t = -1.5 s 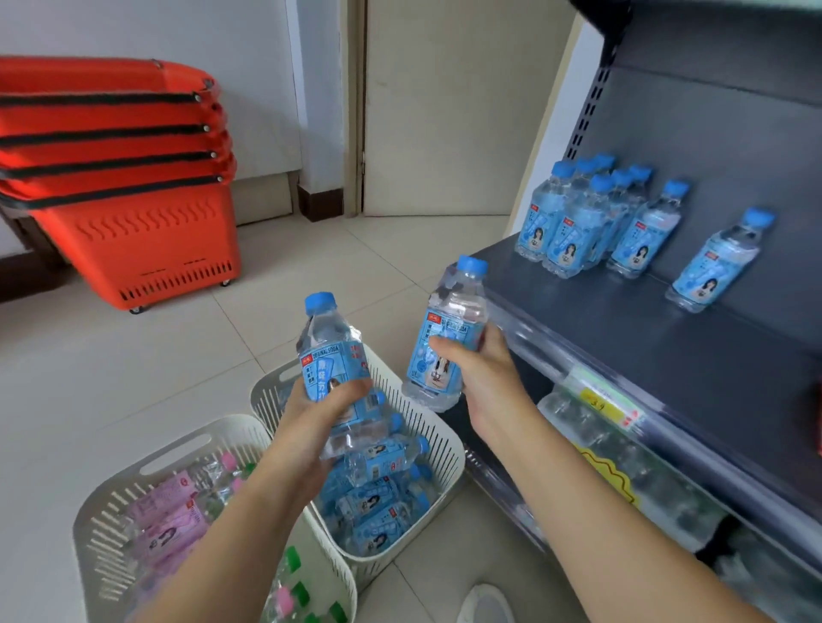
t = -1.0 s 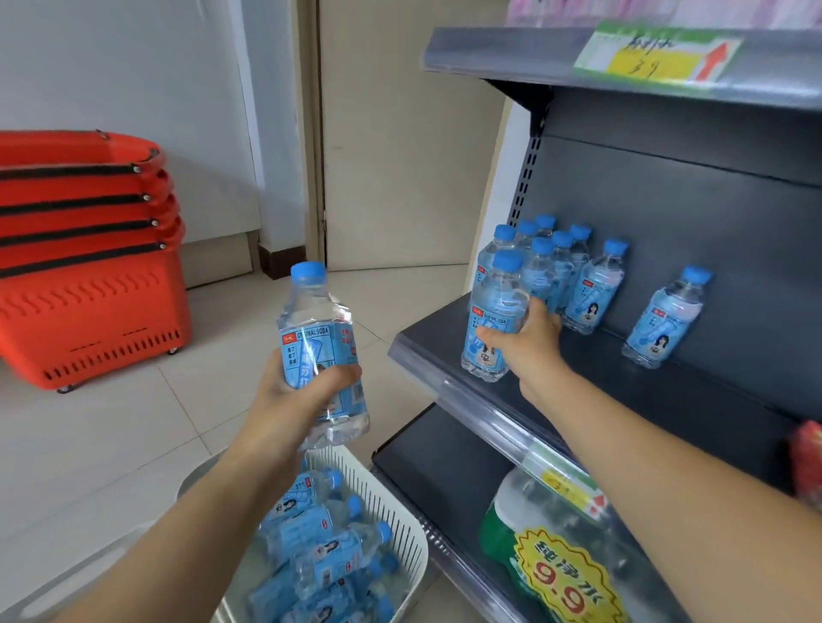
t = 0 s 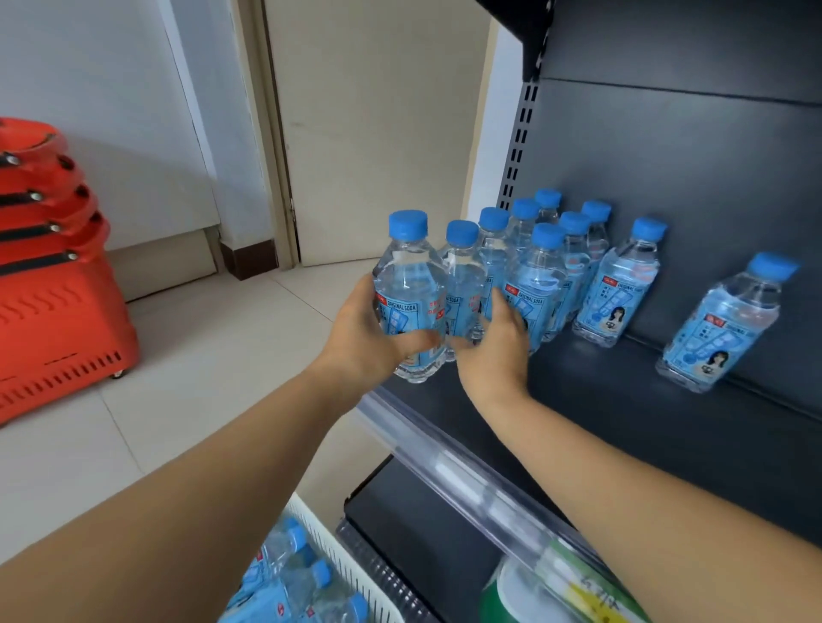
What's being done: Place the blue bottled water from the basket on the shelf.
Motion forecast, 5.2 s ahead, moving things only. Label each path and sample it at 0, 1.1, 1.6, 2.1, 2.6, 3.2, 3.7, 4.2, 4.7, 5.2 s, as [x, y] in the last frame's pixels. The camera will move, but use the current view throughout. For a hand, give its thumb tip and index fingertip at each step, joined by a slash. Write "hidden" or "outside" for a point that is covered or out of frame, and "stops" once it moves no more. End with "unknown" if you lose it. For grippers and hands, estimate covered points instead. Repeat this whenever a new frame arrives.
blue-label water bottle: hidden outside outside outside outside [280, 596] [522, 370] [522, 342] [516, 318] [520, 299]
blue-label water bottle: hidden outside outside [258, 618] outside [150, 605] [333, 346] [435, 328] [456, 335] [471, 332]
left hand: [435, 338]/[407, 278] outside outside/[227, 617] outside outside outside [424, 502]/[389, 394] [480, 408]/[440, 349] [485, 409]/[450, 352] [490, 409]/[429, 345]
right hand: [454, 336]/[489, 284] outside outside outside outside outside/[293, 558] [468, 408]/[523, 360] [491, 372]/[538, 333] [486, 348]/[535, 340] [465, 400]/[486, 362]

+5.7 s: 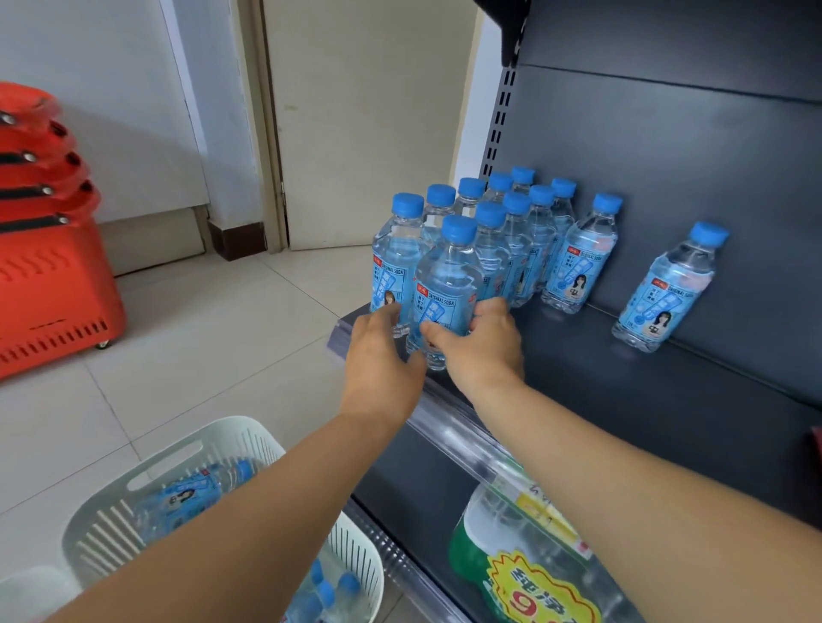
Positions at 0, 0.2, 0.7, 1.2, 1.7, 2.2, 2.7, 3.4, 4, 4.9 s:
blue-label water bottle: hidden hidden outside outside outside outside outside [204, 556] [157, 560] [222, 415]
blue-label water bottle: hidden hidden outside outside outside outside outside outside outside [571, 373]
left hand: [415, 342]/[396, 295] [372, 358]/[365, 318] [261, 495]/[264, 466] outside [193, 601]/[204, 585] outside/[223, 613] outside/[231, 584] [224, 587]/[189, 530] [197, 587]/[157, 542] [353, 442]/[265, 335]
right hand: [421, 320]/[466, 309] [424, 315]/[468, 307] [365, 416]/[380, 384] outside/[288, 612] [286, 589]/[324, 568] [287, 594]/[314, 600] [271, 594]/[289, 587] outside outside/[272, 611] [592, 234]/[586, 193]

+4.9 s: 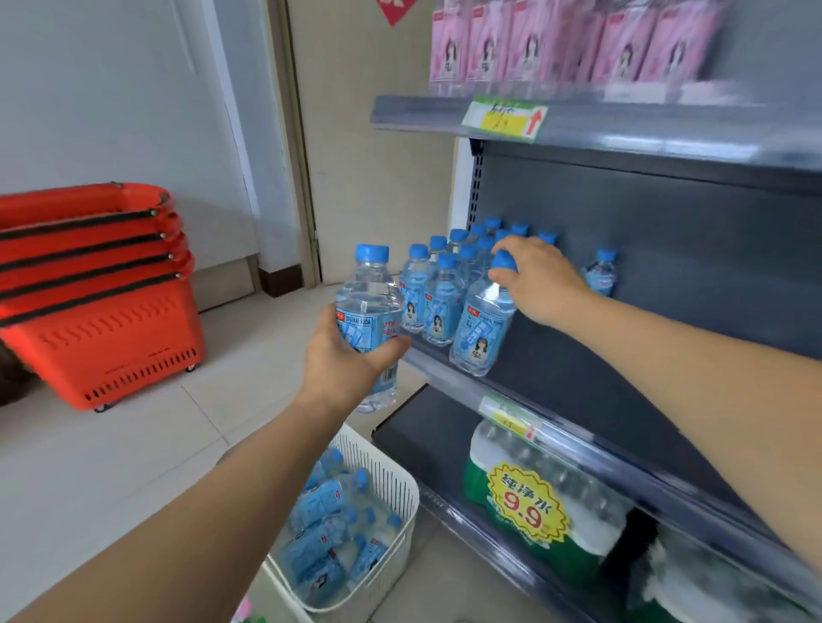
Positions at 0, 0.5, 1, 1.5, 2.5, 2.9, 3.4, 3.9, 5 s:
blue-label water bottle: [369, 328] [464, 304] [495, 312] [511, 292] stops
blue-label water bottle: [484, 317] [520, 320] [533, 290] [535, 281] [531, 274] stops
blue-label water bottle: [317, 484] [317, 484] [317, 484] [317, 484] [317, 484] [317, 484] [317, 484] [317, 484] [316, 462]
blue-label water bottle: [313, 522] [313, 522] [313, 522] [313, 522] [313, 522] [313, 522] [313, 522] [313, 522] [317, 493]
left hand: [406, 340]/[371, 310] [496, 304]/[471, 287] [521, 320]/[492, 302] [530, 311]/[491, 285] [481, 336]/[482, 315] [456, 343]/[461, 326] [273, 458]/[282, 444] [286, 475]/[286, 465] [321, 491]/[302, 474]
right hand: [490, 265]/[493, 247] [512, 295]/[541, 256] [522, 299]/[544, 290] [540, 284]/[540, 285] [494, 310]/[531, 297] [497, 321]/[522, 313] [358, 448]/[359, 416] [338, 509]/[341, 510] [336, 473]/[345, 468]

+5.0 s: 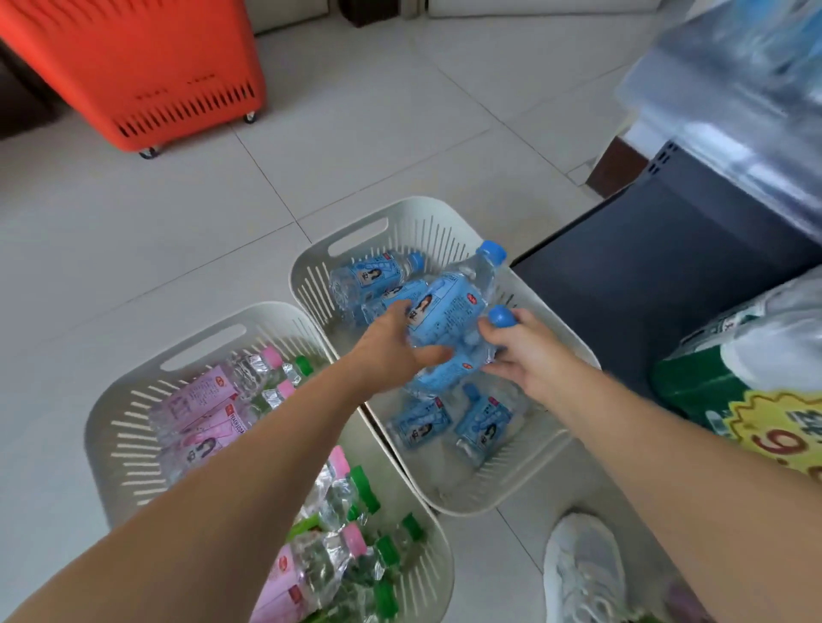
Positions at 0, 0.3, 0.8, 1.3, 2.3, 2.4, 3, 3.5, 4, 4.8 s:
blue-label water bottle: [450, 303] [436, 260] outside outside outside outside outside outside outside outside
blue-label water bottle: [456, 360] [503, 318] hidden hidden outside outside outside stops
left hand: [456, 352]/[418, 311] [452, 334]/[407, 285] outside/[745, 85] outside outside outside outside outside outside [417, 344]/[412, 318]
right hand: [472, 323]/[484, 317] [536, 259]/[549, 247] unknown

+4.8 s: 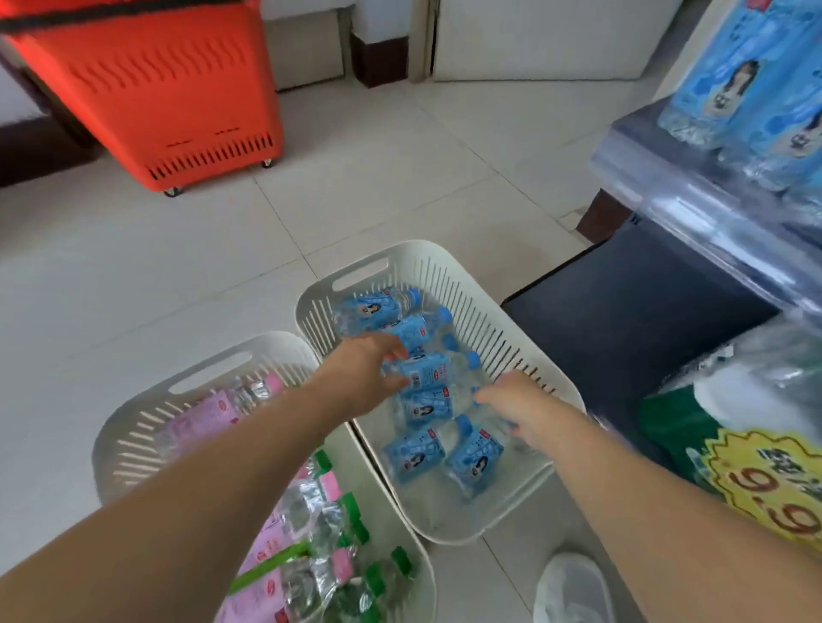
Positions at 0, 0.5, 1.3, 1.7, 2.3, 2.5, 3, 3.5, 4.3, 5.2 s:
blue-label water bottle: [430, 371] [444, 365] [449, 363] [451, 308] [791, 34] outside outside outside outside outside
blue-label water bottle: [478, 453] [477, 455] [482, 438] [496, 379] outside outside outside outside outside outside
left hand: [409, 375]/[406, 351] [420, 392]/[427, 347] [440, 392]/[424, 356] [461, 345]/[430, 298] outside/[700, 54] outside outside outside outside outside
right hand: [479, 401]/[485, 398] [470, 432]/[474, 444] [465, 432]/[480, 435] [481, 379]/[484, 366] outside outside outside outside outside outside

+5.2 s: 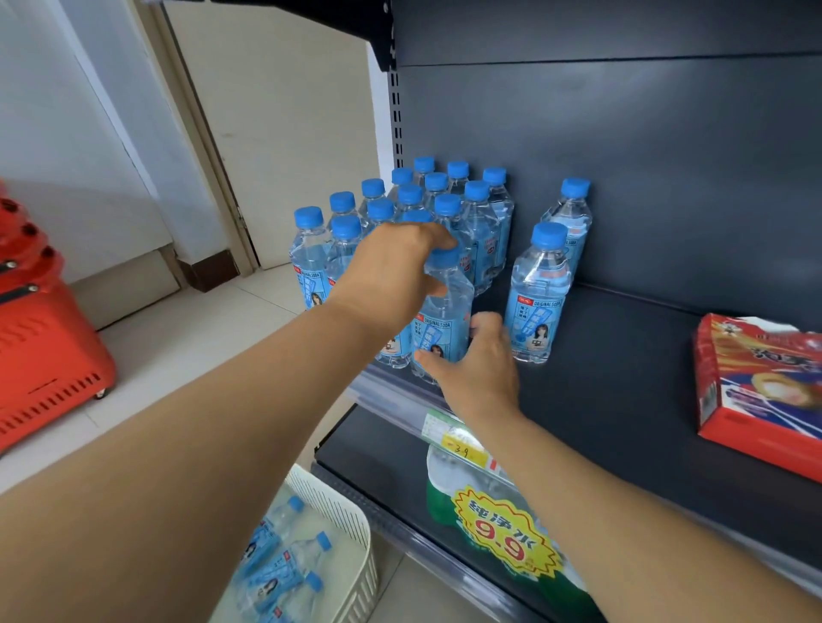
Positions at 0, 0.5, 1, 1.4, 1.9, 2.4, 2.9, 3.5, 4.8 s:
blue-label water bottle: [537, 294] [537, 294] [487, 290] [475, 279] [478, 280] [478, 280] [478, 280] [478, 280] hidden
blue-label water bottle: [570, 225] [570, 225] [570, 225] [570, 225] [570, 225] [550, 245] [519, 271] [500, 260] hidden
left hand: [436, 283]/[448, 232] [432, 283]/[458, 228] [432, 283]/[455, 227] [431, 280]/[453, 225] [441, 285]/[456, 235] [443, 289]/[458, 240] [437, 288]/[454, 237] [437, 283]/[456, 223] [186, 561]/[194, 531]
right hand: [418, 350]/[463, 326] [538, 344]/[588, 287] [480, 326]/[496, 279] [461, 314]/[476, 275] [554, 265]/[601, 231] [539, 249]/[560, 227] [506, 276]/[529, 242] [502, 280]/[536, 255] [250, 554]/[252, 556]

